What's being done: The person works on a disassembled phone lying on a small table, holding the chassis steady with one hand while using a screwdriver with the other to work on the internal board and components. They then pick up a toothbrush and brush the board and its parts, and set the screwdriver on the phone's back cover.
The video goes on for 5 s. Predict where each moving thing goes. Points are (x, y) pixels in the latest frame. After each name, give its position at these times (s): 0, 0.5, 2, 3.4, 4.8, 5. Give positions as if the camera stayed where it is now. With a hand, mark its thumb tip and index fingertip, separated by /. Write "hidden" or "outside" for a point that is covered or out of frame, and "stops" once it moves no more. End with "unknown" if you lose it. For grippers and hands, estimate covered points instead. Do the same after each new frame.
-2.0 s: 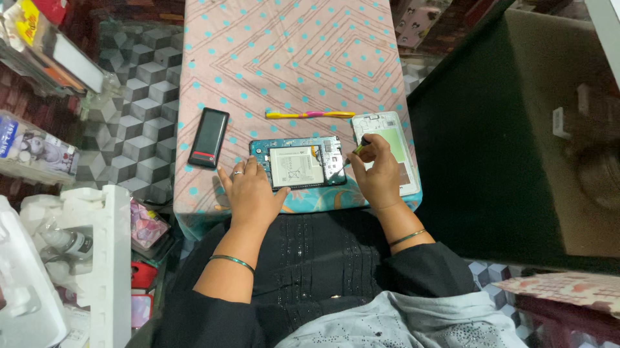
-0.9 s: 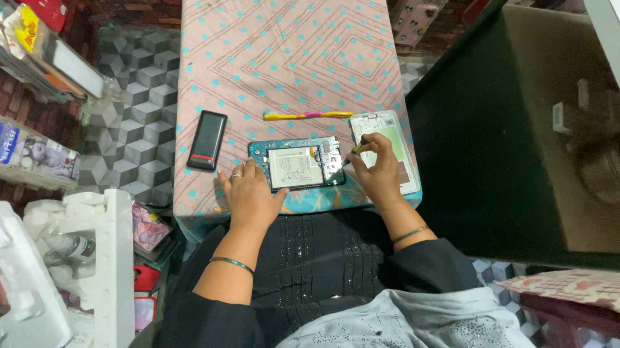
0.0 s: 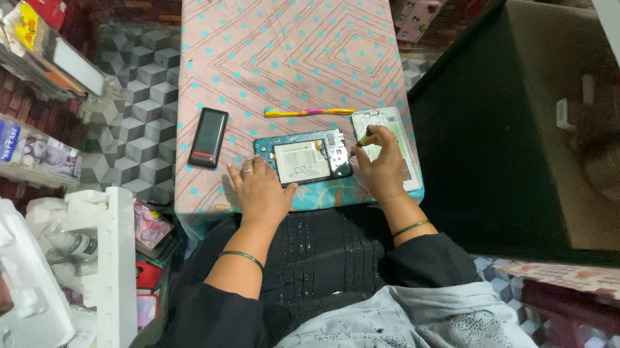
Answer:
left hand: (294, 188)/(264, 166) (285, 191)/(263, 166) (282, 188)/(264, 166) stops

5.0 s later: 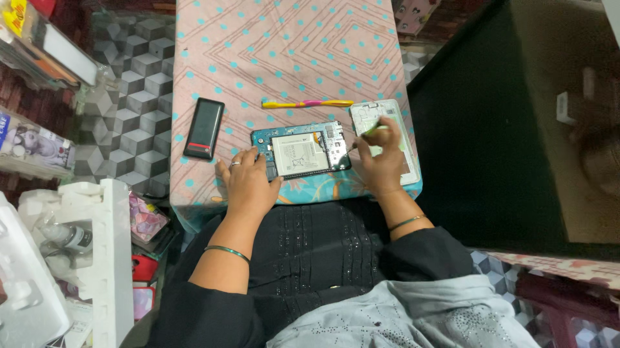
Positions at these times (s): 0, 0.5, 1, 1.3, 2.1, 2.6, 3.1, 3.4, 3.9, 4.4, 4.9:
green and black screwdriver: (364, 136) (369, 135) (365, 134) (361, 133) (357, 129) (360, 131) (431, 131) (389, 146) (381, 146) (384, 140) (295, 156)
left hand: (279, 181)/(262, 159) (279, 181)/(261, 159) (279, 180)/(262, 159) (279, 181)/(262, 160) (278, 182)/(262, 160) (278, 182)/(260, 160) (277, 183)/(260, 160) (278, 183)/(260, 161) (279, 183)/(262, 164) (270, 169)/(257, 151) (273, 172)/(267, 152)
right hand: (358, 143)/(383, 118) (362, 140)/(389, 119) (358, 140)/(382, 118) (358, 142)/(375, 114) (352, 142)/(365, 114) (352, 141)/(370, 115) (418, 132)/(446, 115) (385, 154)/(388, 145) (379, 150)/(383, 146) (377, 146)/(379, 144) (292, 164)/(295, 159)

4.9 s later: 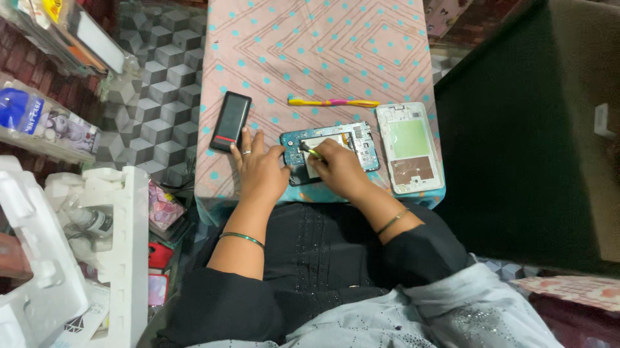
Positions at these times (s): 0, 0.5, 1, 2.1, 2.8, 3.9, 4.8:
green and black screwdriver: (314, 154) (292, 147) (290, 147) (326, 139) (315, 138) (299, 135) (299, 135)
left hand: (290, 169)/(285, 149) (290, 172)/(267, 137) (291, 172)/(253, 127) (294, 169)/(291, 146) stops
right hand: (310, 162)/(313, 157) (288, 152)/(293, 148) (287, 151)/(290, 147) (327, 141)/(341, 116) (312, 147)/(329, 123) (298, 145)/(310, 122) (297, 145)/(309, 121)

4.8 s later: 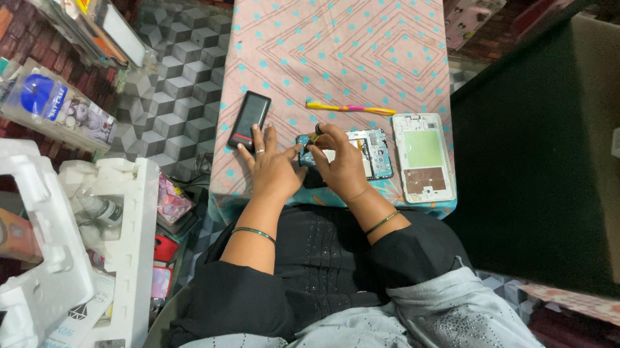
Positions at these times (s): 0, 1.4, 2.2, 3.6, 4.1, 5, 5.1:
green and black screwdriver: (312, 138) (309, 132) (298, 139) (306, 138) stops
right hand: (310, 148)/(323, 125) (301, 137)/(317, 112) (296, 146)/(302, 120) (305, 147)/(313, 122) (306, 147)/(314, 121) (301, 140)/(311, 114) (304, 146)/(314, 121)

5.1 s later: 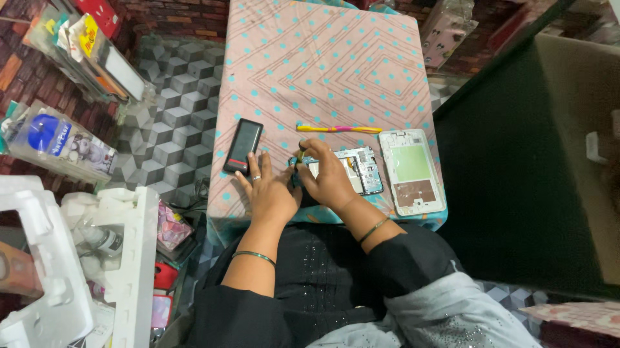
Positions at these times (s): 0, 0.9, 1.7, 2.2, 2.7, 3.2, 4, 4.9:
green and black screwdriver: (298, 158) (301, 154) (344, 146) (416, 146) (325, 162) (309, 159) (306, 160) (299, 162)
right hand: (298, 167)/(306, 143) (296, 163)/(303, 139) (333, 146)/(361, 124) (411, 144)/(445, 130) (321, 169)/(340, 148) (305, 166)/(320, 146) (302, 168)/(314, 146) (298, 169)/(305, 149)

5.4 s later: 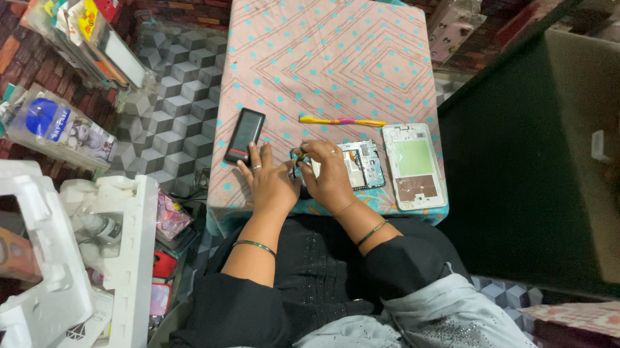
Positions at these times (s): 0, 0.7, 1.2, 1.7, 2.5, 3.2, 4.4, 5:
green and black screwdriver: (299, 158) (308, 157) (333, 156) (348, 153) (357, 150) (409, 150) (350, 150) (396, 138)
opened phone chassis with battery: (337, 168) (336, 168) (334, 168) (335, 169) (335, 168) (332, 169) stops
left hand: (298, 177)/(295, 163) (296, 182)/(294, 162) (298, 180)/(296, 166) (301, 181)/(300, 170) (318, 201)/(300, 168) (313, 200)/(295, 162) (314, 193)/(289, 153) (312, 188)/(292, 162)
right hand: (303, 164)/(306, 145) (307, 162)/(318, 144) (329, 163)/(338, 150) (337, 157)/(341, 148) (353, 149)/(357, 145) (402, 145)/(406, 144) (340, 148)/(342, 146) (391, 135)/(391, 133)

